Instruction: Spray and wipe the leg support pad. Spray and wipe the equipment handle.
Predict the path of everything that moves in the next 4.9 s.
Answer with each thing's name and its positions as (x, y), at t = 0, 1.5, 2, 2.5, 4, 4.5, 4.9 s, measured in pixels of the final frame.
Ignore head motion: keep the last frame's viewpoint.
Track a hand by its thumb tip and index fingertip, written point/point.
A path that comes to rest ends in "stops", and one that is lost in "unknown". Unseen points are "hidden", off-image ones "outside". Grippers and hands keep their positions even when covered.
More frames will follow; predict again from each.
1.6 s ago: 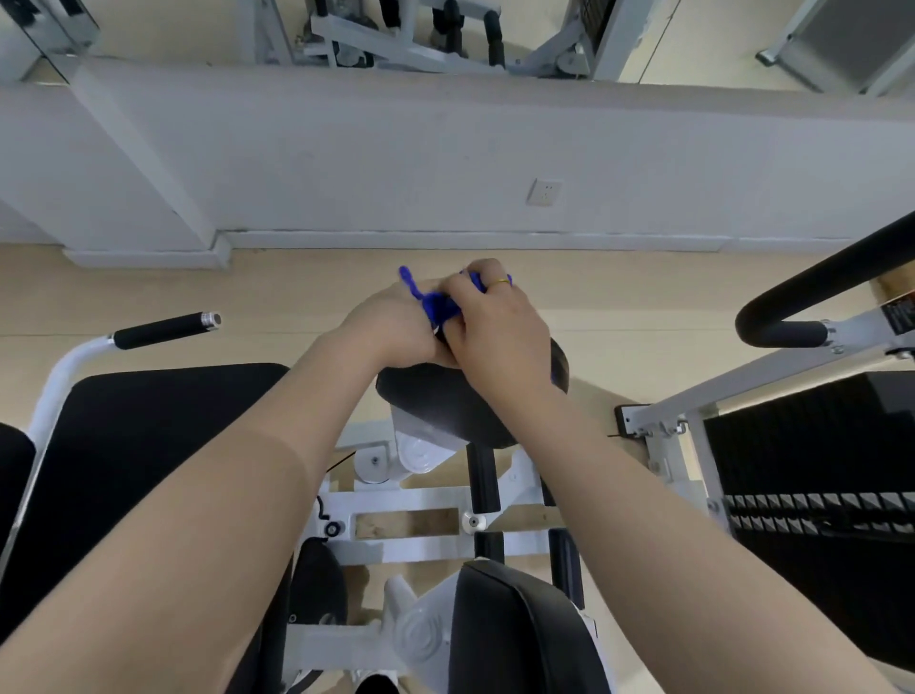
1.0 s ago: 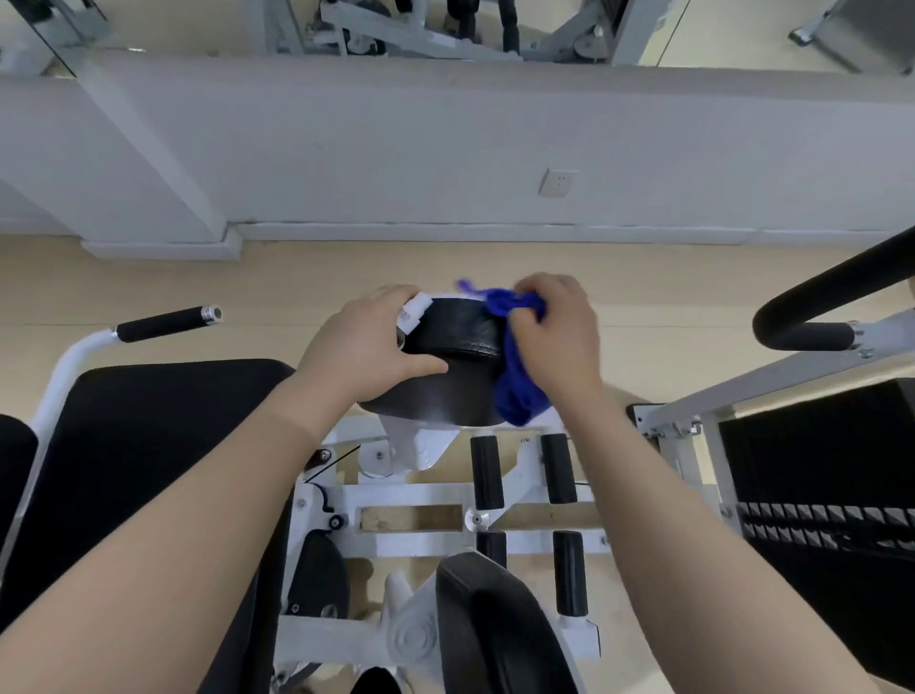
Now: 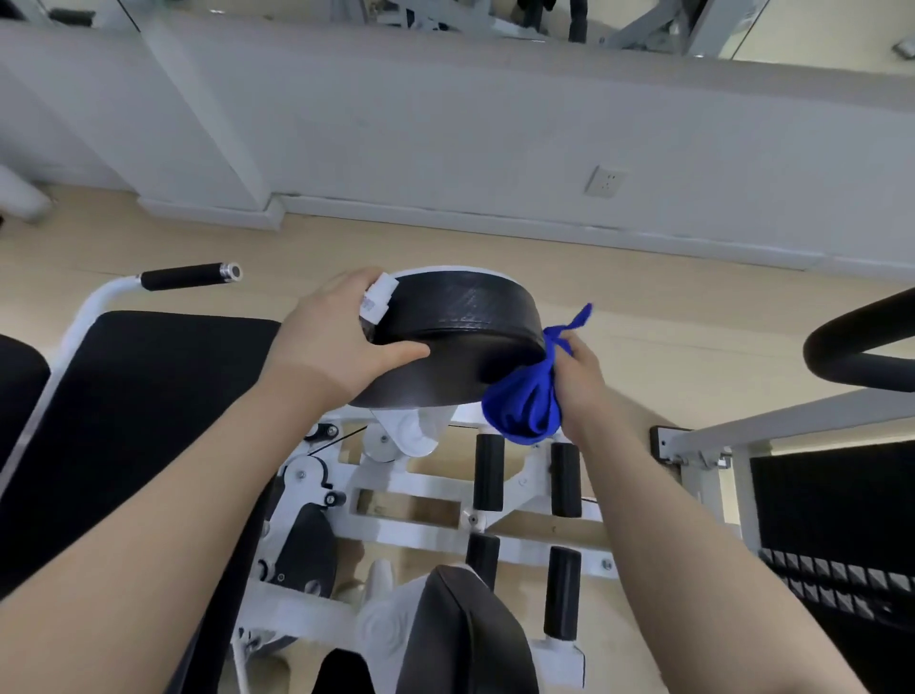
blue cloth: (529, 392) (477, 413) (502, 455) (569, 461) hidden hidden hidden
small clear spray bottle: (375, 305) (285, 379) (305, 393) (407, 441) hidden hidden hidden
black leg support pad: (448, 341) (527, 470) (507, 383) (471, 373) stops
left hand: (427, 337)/(393, 287) (322, 346)/(345, 350) (341, 357)/(361, 368) (438, 425)/(483, 369) unknown
right hand: (537, 356)/(534, 353) (427, 418)/(427, 420) (439, 426)/(440, 427) (553, 531)/(538, 484) unknown

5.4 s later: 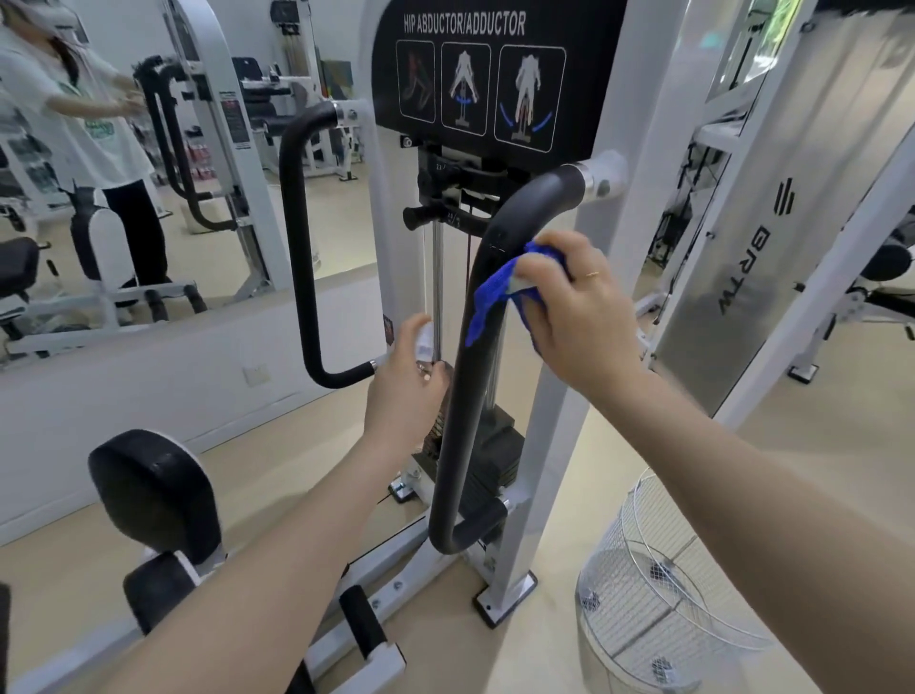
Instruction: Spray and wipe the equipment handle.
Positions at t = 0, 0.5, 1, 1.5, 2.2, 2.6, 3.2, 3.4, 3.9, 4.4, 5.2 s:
blue cloth: (512, 286) (553, 248) (499, 245) (538, 272) (483, 200) (456, 268) (509, 290) (510, 371) (467, 395) (501, 373) (475, 565)
small clear spray bottle: (425, 361) (426, 329) (440, 339) (449, 350) (438, 364) (431, 388) (408, 409) (396, 437) (374, 485) (375, 482) (402, 464)
left hand: (446, 359)/(427, 308) (460, 296)/(456, 272) (478, 315)/(476, 289) (475, 321)/(470, 296) (450, 331)/(441, 309) (445, 355)/(444, 338) (428, 394)/(428, 389) (416, 431)/(410, 428) (396, 479)/(395, 471) (400, 469)/(394, 468) (430, 447)/(436, 436)
right hand: (528, 283)/(521, 264) (545, 165)/(523, 161) (482, 192)/(497, 194) (512, 185)/(514, 169) (504, 190)/(510, 189) (495, 268)/(496, 261) (487, 271)/(470, 294) (455, 375)/(451, 388) (463, 408)/(449, 409) (469, 385)/(452, 381) (459, 474)/(467, 504)

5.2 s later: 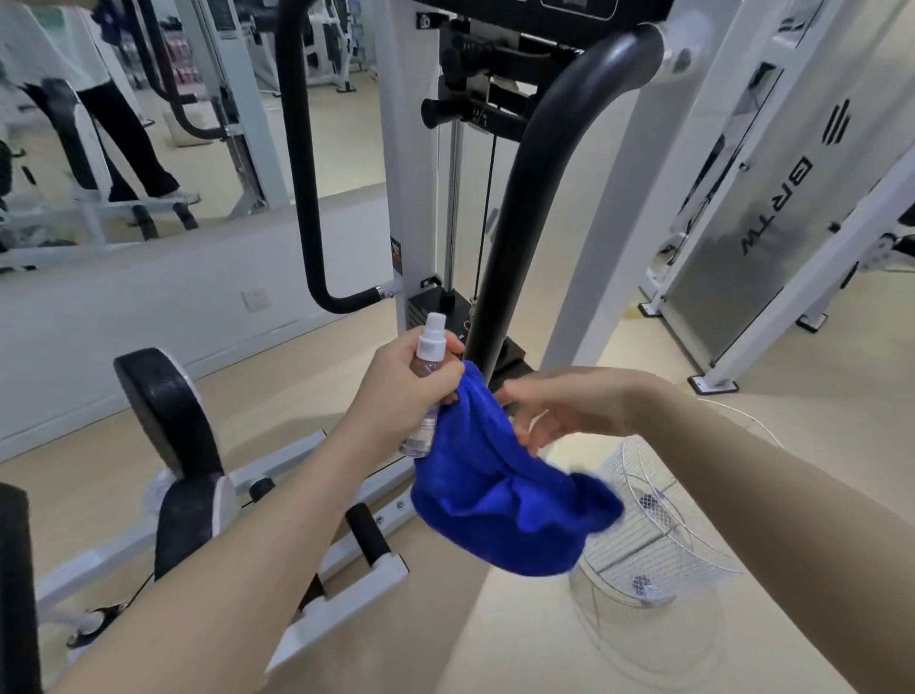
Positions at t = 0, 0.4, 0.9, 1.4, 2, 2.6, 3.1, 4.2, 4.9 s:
blue cloth: (500, 486) (545, 357) (493, 360) (496, 364) (517, 438) (537, 467) (597, 506) (480, 494) (558, 424)
small clear spray bottle: (425, 384) (427, 341) (439, 327) (425, 352) (449, 416) (447, 459) hidden (437, 458) (420, 471)
left hand: (455, 367)/(463, 355) (457, 315)/(453, 309) (466, 302)/(467, 274) (443, 327)/(443, 312) (460, 421)/(458, 369) (450, 465)/(443, 425) (505, 455)/(500, 426) (457, 451)/(442, 433) (424, 437)/(429, 436)
right hand: (487, 395)/(492, 427) (607, 276)/(575, 280) (508, 301)/(494, 313) (506, 325)/(479, 343) (558, 398)/(550, 408) (572, 425)/(565, 437) (612, 462)/(602, 469) (459, 441)/(457, 452) (533, 397)/(531, 399)

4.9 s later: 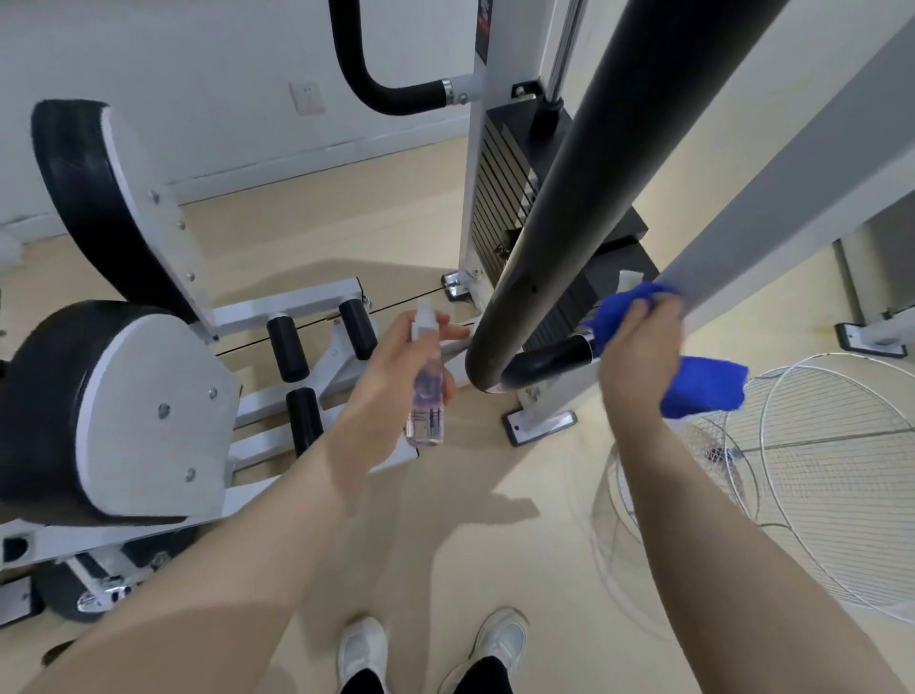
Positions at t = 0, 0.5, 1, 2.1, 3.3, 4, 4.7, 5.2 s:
blue cloth: (672, 358) (527, 401) (534, 372) (581, 174) (507, 523) (492, 418) (474, 421) (483, 322)
small clear spray bottle: (425, 379) (412, 406) (429, 382) (293, 315) (361, 401) (434, 353) (397, 372) (342, 370)
left hand: (443, 327)/(453, 327) (406, 334)/(447, 359) (468, 344)/(471, 325) (349, 273)/(349, 285) (397, 375)/(396, 387) (471, 340)/(471, 300) (432, 346)/(427, 315) (385, 353)/(389, 353)
right hand: (646, 304)/(640, 305) (603, 324)/(582, 327) (618, 286)/(582, 259) (509, 236)/(486, 199) (558, 428)/(555, 430) (506, 347)/(494, 360) (510, 352)/(485, 358) (446, 242)/(430, 212)

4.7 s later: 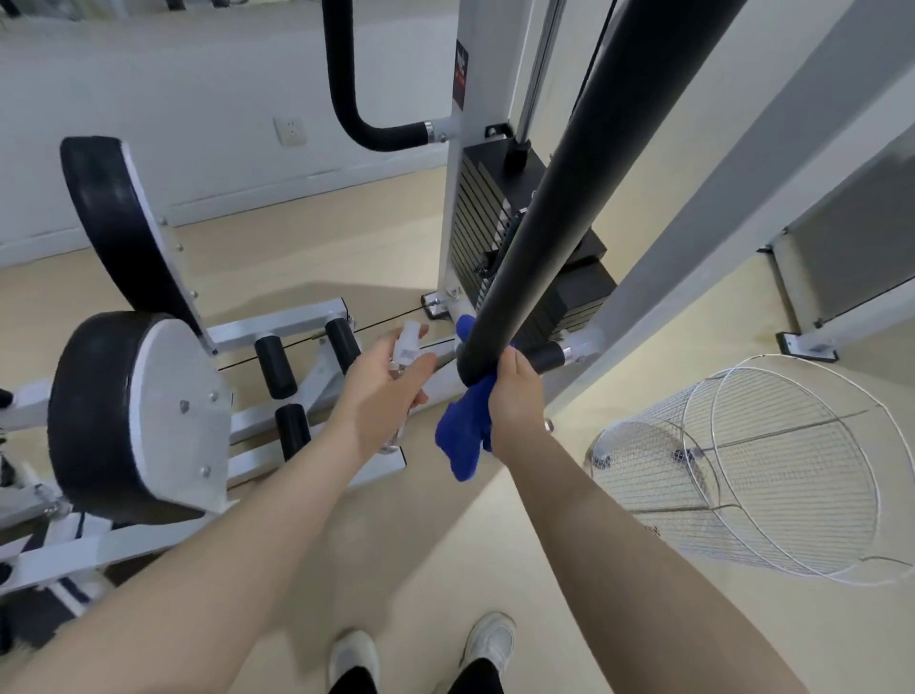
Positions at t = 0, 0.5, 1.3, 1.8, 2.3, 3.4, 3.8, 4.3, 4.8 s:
blue cloth: (467, 415) (480, 321) (453, 434) (441, 483) (358, 345) (366, 65) (386, 101) (392, 134) outside
small clear spray bottle: (402, 372) (362, 366) (432, 398) (400, 382) (295, 254) outside outside (313, 46) (284, 55)
left hand: (432, 348)/(426, 323) (400, 350)/(401, 351) (458, 370)/(462, 359) (424, 353)/(426, 358) (310, 225)/(284, 153) outside outside (312, 39)/(310, 30) (289, 18)/(297, 13)
right hand: (496, 354)/(475, 360) (451, 260)/(436, 237) unknown

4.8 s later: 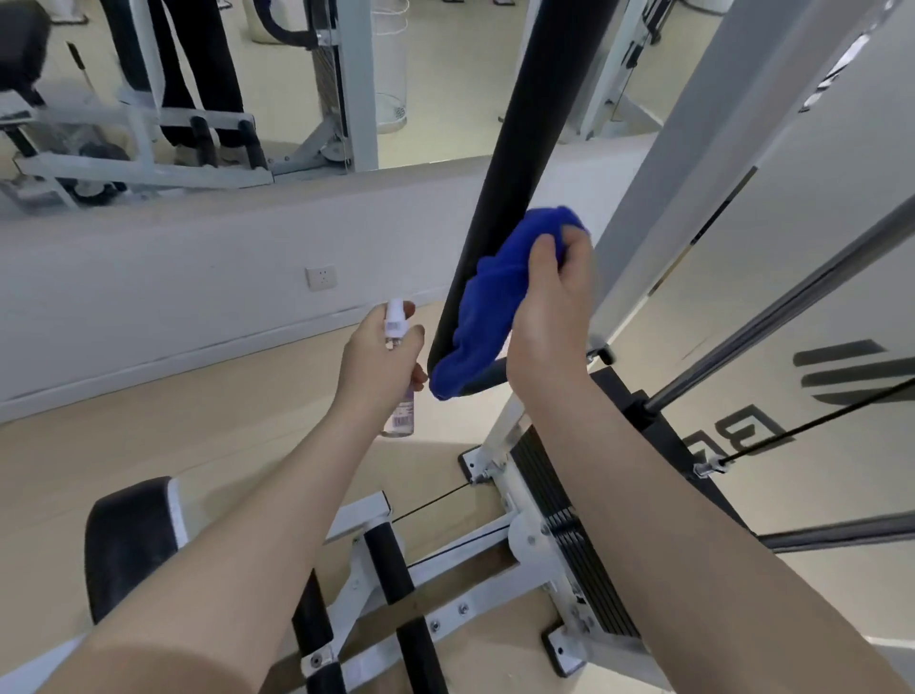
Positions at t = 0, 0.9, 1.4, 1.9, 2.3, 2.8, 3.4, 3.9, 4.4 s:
blue cloth: (497, 298) (486, 301) (554, 124) outside outside outside outside outside (591, 3)
small clear spray bottle: (397, 368) (394, 311) (474, 201) (527, 46) (545, 9) outside outside (500, 9) (471, 46)
left hand: (410, 329)/(415, 313) (409, 255)/(417, 229) (500, 160)/(514, 125) outside outside outside outside outside outside
right hand: (541, 245)/(531, 235) (474, 218)/(482, 244) outside/(559, 15) outside outside outside outside outside outside

